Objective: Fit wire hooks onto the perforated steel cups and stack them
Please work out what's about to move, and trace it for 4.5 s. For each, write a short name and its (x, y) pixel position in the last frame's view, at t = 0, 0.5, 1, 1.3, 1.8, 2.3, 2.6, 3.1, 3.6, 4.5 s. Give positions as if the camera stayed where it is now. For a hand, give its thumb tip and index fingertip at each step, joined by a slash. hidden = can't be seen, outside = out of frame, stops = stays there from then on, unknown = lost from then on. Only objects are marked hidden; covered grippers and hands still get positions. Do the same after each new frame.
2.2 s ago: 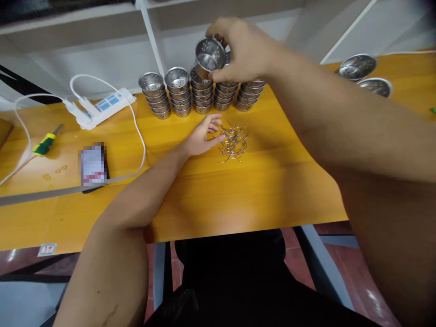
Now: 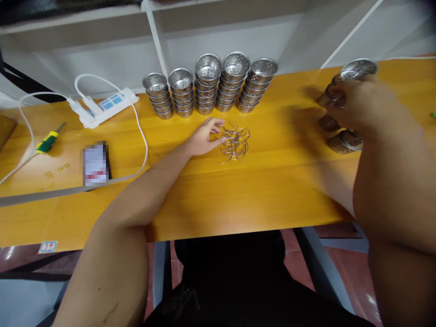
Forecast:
perforated steel cup: (349, 91) (245, 125) (221, 128) (223, 127) (222, 133) (220, 130) (221, 132) (223, 129) (140, 60) (151, 75)
left hand: (226, 141)/(225, 124) (230, 150)/(228, 119) (228, 142)/(227, 117) (228, 142)/(228, 117) (231, 149)/(229, 133) (229, 148)/(226, 130) (229, 150)/(228, 129) (227, 145)/(225, 118) (146, 77)/(124, 51) (161, 90)/(132, 61)
right hand: (331, 109)/(323, 93) (236, 136)/(234, 123) (222, 136)/(221, 125) (221, 140)/(224, 144) (228, 142)/(233, 146) (225, 142)/(231, 141) (226, 140)/(234, 143) (262, 92)/(254, 115) (239, 116)/(239, 127) (236, 121)/(239, 131)

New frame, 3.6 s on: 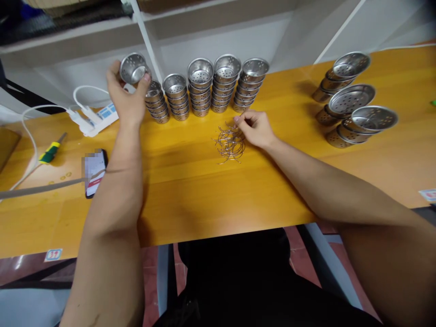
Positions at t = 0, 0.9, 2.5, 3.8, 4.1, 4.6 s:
perforated steel cup: (134, 70) (145, 83) stops
perforated steel cup: (352, 99) (352, 99) hidden (221, 133) (219, 132) (218, 129)
left hand: (141, 85)/(119, 62) (156, 96)/(127, 71) (204, 129)/(199, 131) (228, 152)/(228, 127) (225, 152)/(226, 126) (224, 144)/(221, 123)

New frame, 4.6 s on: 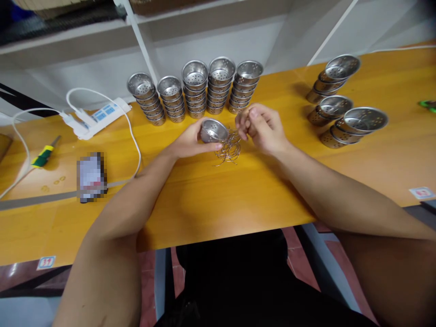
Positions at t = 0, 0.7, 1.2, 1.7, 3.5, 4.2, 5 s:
perforated steel cup: (214, 132) (161, 64) (167, 78) hidden (168, 78) stops
perforated steel cup: (334, 106) (334, 106) (334, 106) (334, 106) (313, 105) (235, 112) (217, 123)
perforated steel cup: hidden hidden hidden hidden (303, 116) (227, 133) (211, 147)
left hand: (220, 147)/(217, 125) (163, 91)/(154, 47) (170, 101)/(166, 69) (197, 94)/(194, 58) (206, 132)/(205, 127) (220, 137)/(215, 118) (217, 139)/(219, 114)
right hand: (243, 116)/(243, 127) (221, 143)/(230, 141) (221, 143)/(227, 142) (222, 143)/(221, 137) (294, 118)/(301, 118) (229, 133)/(232, 130) (221, 146)/(218, 140)

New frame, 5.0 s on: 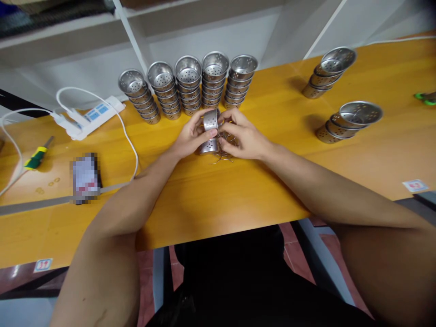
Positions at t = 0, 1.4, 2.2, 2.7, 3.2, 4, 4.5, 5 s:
perforated steel cup: (211, 121) (201, 116) (253, 92) (261, 98) (255, 99) stops
perforated steel cup: (208, 145) (208, 145) (208, 145) (208, 145) (202, 149) (225, 126) (214, 125) (215, 126)
left hand: (212, 136)/(214, 112) (186, 102)/(210, 116) (211, 109)/(214, 127) (220, 120)/(213, 129) (216, 110)/(209, 130) (213, 127)/(216, 112) (218, 134)/(217, 116) (219, 139)/(218, 116)
right hand: (216, 144)/(214, 138) (220, 136)/(226, 134) (245, 107)/(256, 80) (248, 103)/(263, 90) (230, 123)/(231, 115) (216, 146)/(215, 124) (221, 140)/(226, 136) (219, 138)/(233, 138)

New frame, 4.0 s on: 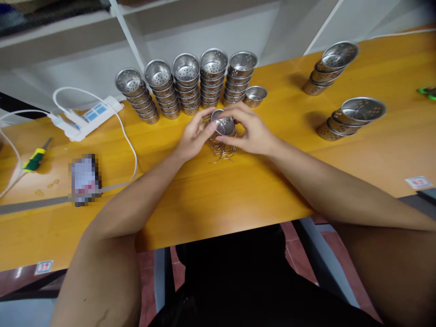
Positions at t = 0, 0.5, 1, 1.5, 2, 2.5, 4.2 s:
perforated steel cup: (224, 124) (213, 124) (214, 125) (204, 118) (218, 124) (268, 81) (258, 89)
perforated steel cup: (339, 55) (339, 55) (339, 55) (339, 55) (339, 55) (339, 55) (312, 64)
left hand: (212, 126)/(215, 111) (217, 133)/(216, 115) (219, 138)/(217, 115) (207, 113)/(205, 113) (218, 137)/(214, 114) (210, 119)/(206, 117) (209, 123)/(208, 119)
right hand: (215, 145)/(214, 123) (220, 139)/(225, 135) (218, 137)/(232, 137) (219, 143)/(224, 132) (218, 146)/(213, 111) (264, 83)/(264, 82) (306, 26)/(319, 80)

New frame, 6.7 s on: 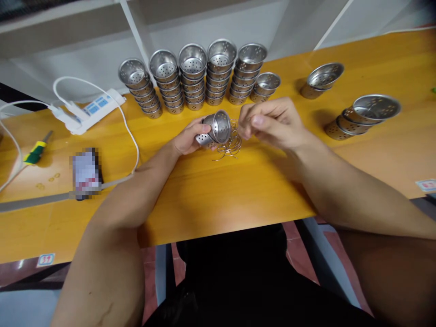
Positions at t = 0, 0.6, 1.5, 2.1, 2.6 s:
perforated steel cup: (219, 127) (220, 122) (277, 70) (272, 73) (272, 73)
perforated steel cup: (204, 136) (208, 132) (205, 119) (210, 120) (212, 128)
left hand: (216, 121)/(219, 128) (224, 127)/(218, 120) (221, 129)/(208, 112) (219, 137)/(210, 111) (215, 115)/(213, 130)
right hand: (249, 126)/(248, 136) (223, 141)/(219, 108) (261, 79)/(272, 73) (262, 82)/(260, 77) (218, 144)/(214, 143)

